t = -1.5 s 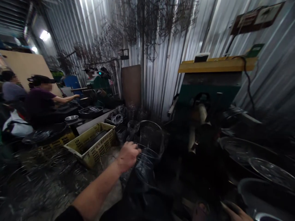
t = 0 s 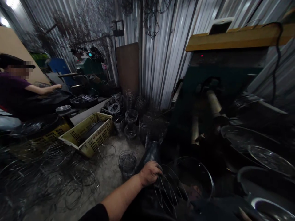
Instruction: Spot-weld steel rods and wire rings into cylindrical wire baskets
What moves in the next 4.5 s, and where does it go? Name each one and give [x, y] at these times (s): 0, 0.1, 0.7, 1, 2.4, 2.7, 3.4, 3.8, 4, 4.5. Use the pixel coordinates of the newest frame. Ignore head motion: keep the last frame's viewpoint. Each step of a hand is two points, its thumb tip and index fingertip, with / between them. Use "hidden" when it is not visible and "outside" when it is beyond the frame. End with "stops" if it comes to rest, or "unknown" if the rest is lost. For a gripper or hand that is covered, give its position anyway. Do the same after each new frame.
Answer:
cylindrical wire basket frame: [182, 183] [185, 187] [188, 181] [187, 178] [200, 150] [201, 144] [202, 138] [201, 139] [200, 140] [195, 138]
left hand: [162, 174]/[164, 167] [162, 173]/[163, 167] [166, 166]/[170, 169] [169, 160]/[172, 160] [195, 152]/[195, 146] [196, 145]/[197, 139] [200, 137]/[199, 135] [200, 136]/[198, 135] [201, 136]/[197, 134] [199, 134]/[195, 132]

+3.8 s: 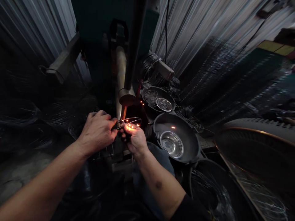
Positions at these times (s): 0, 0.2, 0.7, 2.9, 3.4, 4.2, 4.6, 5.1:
cylindrical wire basket frame: [119, 131] [117, 134] [113, 133] outside outside outside outside hidden
left hand: [117, 128]/[116, 125] [118, 127]/[115, 124] [116, 124]/[112, 121] outside unknown
right hand: [123, 124]/[125, 126] [118, 135]/[121, 130] [105, 153]/[103, 151] unknown

